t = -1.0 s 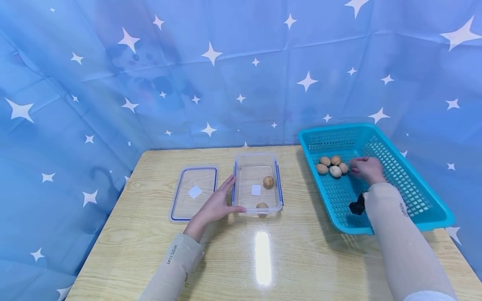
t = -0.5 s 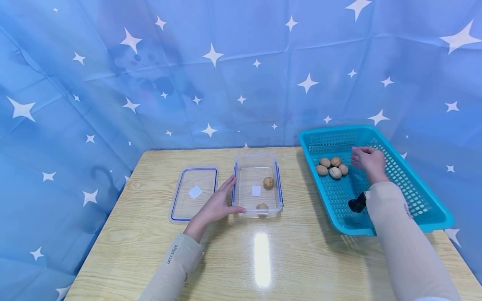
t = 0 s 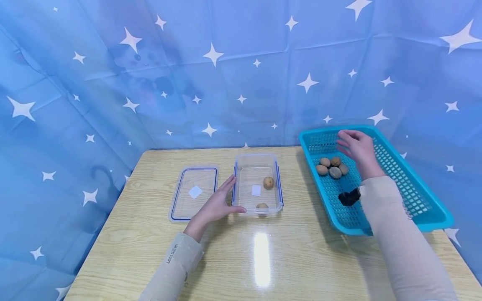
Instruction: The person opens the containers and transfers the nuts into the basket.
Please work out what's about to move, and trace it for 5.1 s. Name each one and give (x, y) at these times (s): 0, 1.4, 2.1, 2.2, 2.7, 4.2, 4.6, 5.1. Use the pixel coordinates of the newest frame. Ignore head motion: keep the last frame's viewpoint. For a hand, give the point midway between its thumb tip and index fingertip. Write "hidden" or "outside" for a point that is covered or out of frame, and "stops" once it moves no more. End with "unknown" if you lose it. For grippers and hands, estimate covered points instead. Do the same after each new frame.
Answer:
brown walnut: (269, 182) (269, 182) (256, 193) (254, 195) (244, 203) (244, 187) (253, 166) (283, 142)
right hand: (346, 131) (273, 154) (255, 177) (255, 179) (247, 199) (248, 184) (258, 162) (289, 137)

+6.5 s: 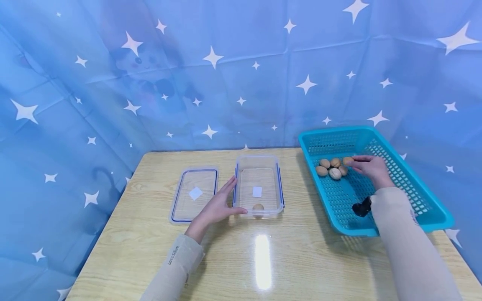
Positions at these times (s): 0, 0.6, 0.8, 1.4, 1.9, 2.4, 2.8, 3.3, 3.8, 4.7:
brown walnut: (348, 162) (346, 168) stops
right hand: (357, 158) (354, 166) (353, 166) (356, 163) (355, 151) (340, 138) (326, 133) (300, 140) (279, 160) (254, 195)

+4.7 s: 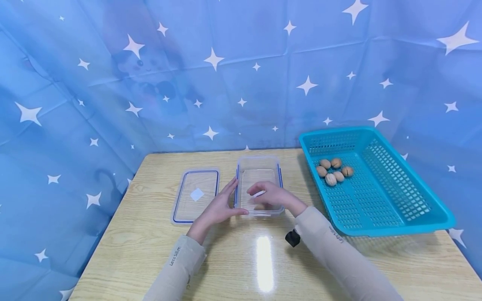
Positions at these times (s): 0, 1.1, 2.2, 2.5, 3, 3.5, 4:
light brown walnut: hidden hidden (242, 203) (243, 197) (249, 180) (272, 151) (311, 138)
right hand: (255, 196) (250, 206) (249, 203) (249, 196) (255, 178) (279, 150) (319, 136)

